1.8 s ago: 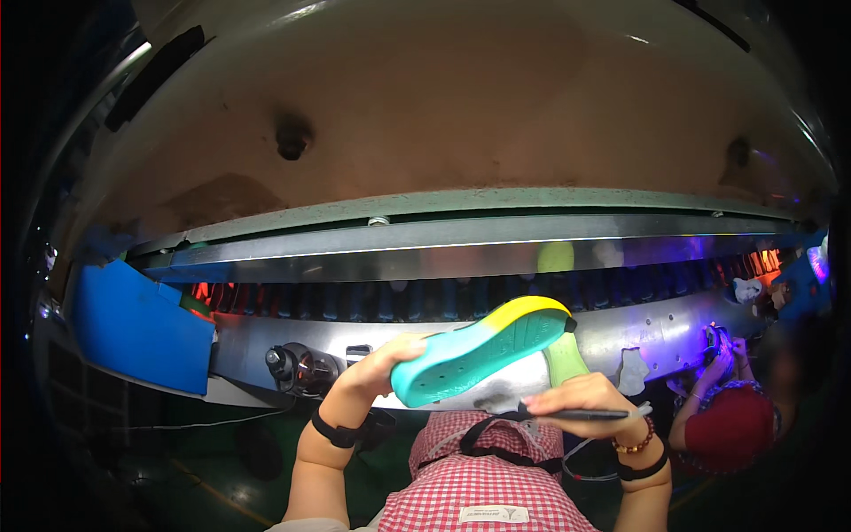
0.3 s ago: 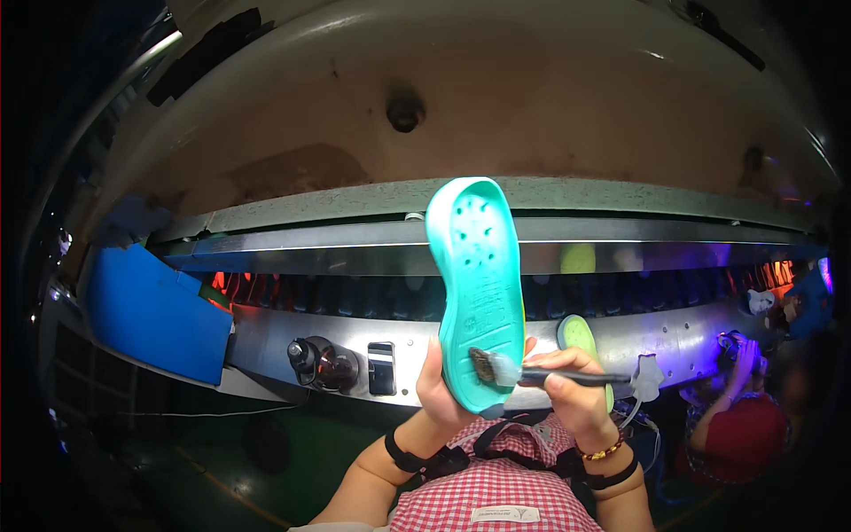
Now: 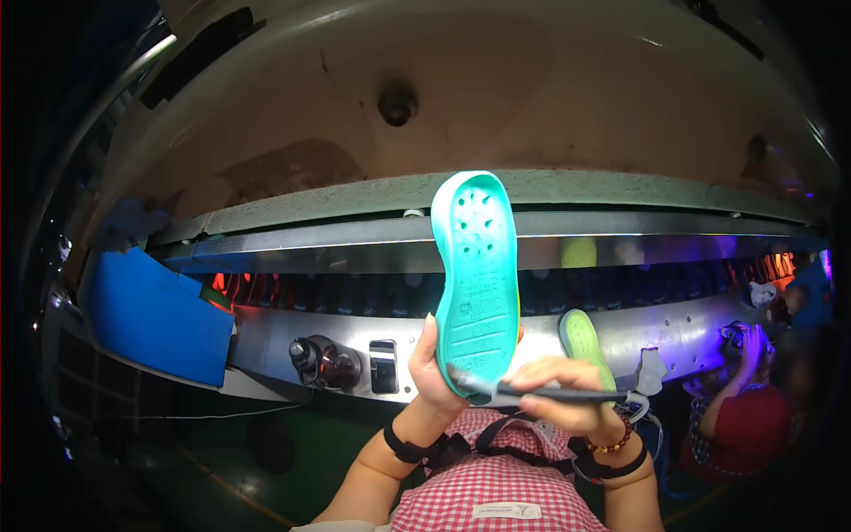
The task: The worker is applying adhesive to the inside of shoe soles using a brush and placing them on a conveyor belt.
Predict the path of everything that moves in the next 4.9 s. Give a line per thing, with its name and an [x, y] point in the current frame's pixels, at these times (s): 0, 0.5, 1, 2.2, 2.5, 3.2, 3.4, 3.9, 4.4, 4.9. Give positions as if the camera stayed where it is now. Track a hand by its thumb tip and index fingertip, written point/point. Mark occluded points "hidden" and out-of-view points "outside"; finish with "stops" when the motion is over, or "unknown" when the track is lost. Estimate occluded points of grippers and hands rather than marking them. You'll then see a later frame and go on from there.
black-handled glue brush: [521, 392] [529, 409] [545, 409] [536, 378] [553, 353] [590, 366] [579, 379] [597, 382] [613, 370] [623, 400]
teal and yellow shoe sole: [477, 286] [492, 280] [525, 359] [515, 338] [504, 349] [404, 250] [404, 190] hidden hidden hidden
left hand: [422, 313]/[486, 289] [437, 300]/[489, 287] [496, 344]/[519, 349] [477, 335]/[506, 331] [480, 346]/[504, 346] [357, 240]/[408, 230] [361, 146]/[394, 146] [428, 117]/[433, 126] [414, 218]/[401, 209] [553, 158]/[534, 151]
right hand: [527, 404]/[522, 386] [526, 423]/[520, 407] [552, 414]/[524, 411] [527, 380]/[525, 370] [546, 352]/[547, 341] [616, 374]/[608, 362] [601, 386]/[593, 376] [616, 389]/[609, 378] [629, 375]/[622, 366] [635, 401]/[628, 393]

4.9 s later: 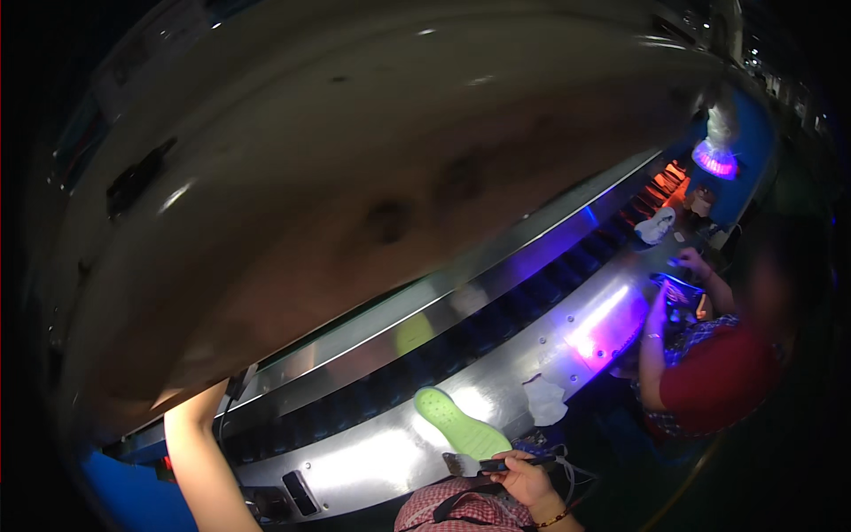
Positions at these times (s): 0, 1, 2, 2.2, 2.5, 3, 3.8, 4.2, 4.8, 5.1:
black-handled glue brush: [492, 465] [482, 438] [490, 434] [483, 434] [460, 425] [445, 500] [407, 483] [404, 495] [405, 498] [391, 475]
teal and yellow shoe sole: hidden [313, 281] [391, 446] [439, 447] [442, 456] [388, 461] [347, 451] [317, 439] [305, 441] [326, 417]
left hand: [276, 298]/[265, 296] [282, 330]/[273, 322] [341, 451]/[387, 423] [377, 437]/[427, 419] [386, 442]/[440, 421] [341, 448]/[384, 433] [298, 440]/[349, 420] [264, 439]/[305, 408] [249, 439]/[292, 405] [278, 453]/[330, 423]
right hand: [510, 460]/[495, 456] [482, 438]/[469, 429] [490, 441]/[480, 431] [482, 442]/[472, 433] [461, 429]/[451, 422] [433, 503]/[423, 492] [401, 501]/[390, 490] [406, 501]/[391, 489] [406, 501]/[389, 492] [399, 487]/[386, 474]

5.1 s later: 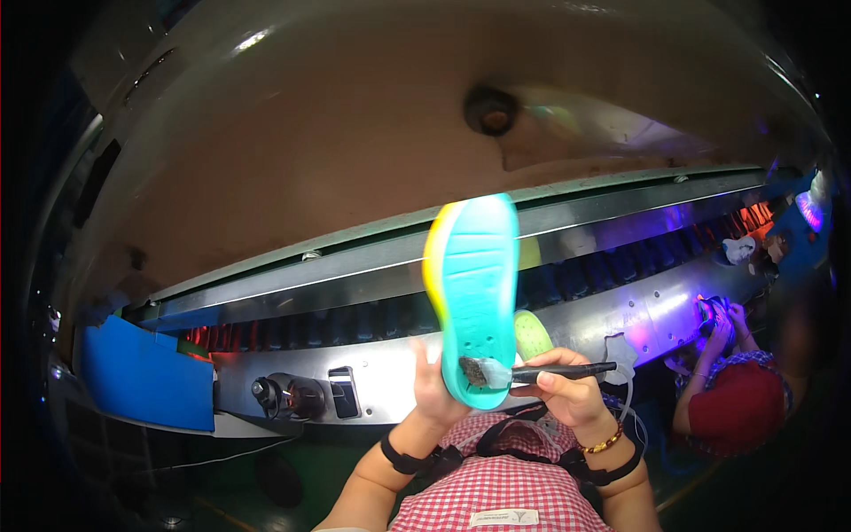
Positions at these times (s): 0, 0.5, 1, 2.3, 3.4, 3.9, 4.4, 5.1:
black-handled glue brush: [535, 374] [547, 429] [552, 410] [515, 431] [526, 424] [536, 448] [557, 422] [562, 397]
teal and yellow shoe sole: [475, 299] [531, 358] [504, 370] [452, 349] [467, 302] [499, 314] [522, 379] [495, 365]
left hand: [401, 332]/[471, 309] [484, 358]/[512, 353] [462, 358]/[496, 358] [389, 332]/[467, 307] [417, 333]/[472, 308] [443, 326]/[488, 317] [497, 371]/[518, 365] [459, 358]/[487, 351]
right hand: [538, 388]/[529, 371] [544, 438]/[523, 427] [557, 419]/[540, 409] [511, 432]/[499, 417] [518, 434]/[507, 423] [529, 465]/[514, 456] [555, 428]/[535, 423] [559, 413]/[545, 399]

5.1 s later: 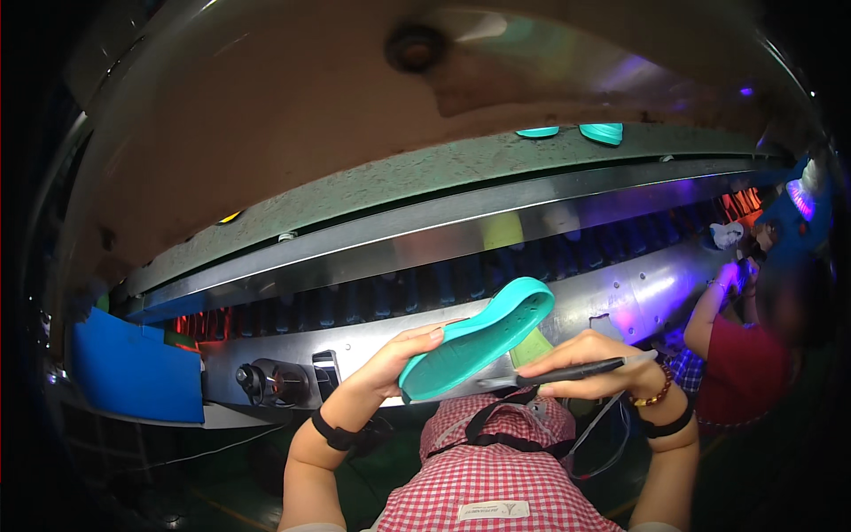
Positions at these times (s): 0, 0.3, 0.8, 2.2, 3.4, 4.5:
black-handled glue brush: [548, 375] [506, 352] [513, 329] [524, 359] [588, 340] [499, 315]
teal and yellow shoe sole: [479, 342] [499, 325] [491, 322] [473, 325] [508, 159] hidden
left hand: [441, 334]/[470, 328] [473, 330]/[491, 313] [475, 327]/[489, 312] [438, 322]/[470, 317] [513, 160]/[494, 150] [429, 316]/[486, 305]
right hand: [545, 392]/[530, 377] [492, 358]/[487, 354] [499, 323]/[500, 332] [510, 361]/[501, 351] [591, 343]/[590, 330] [493, 323]/[490, 308]

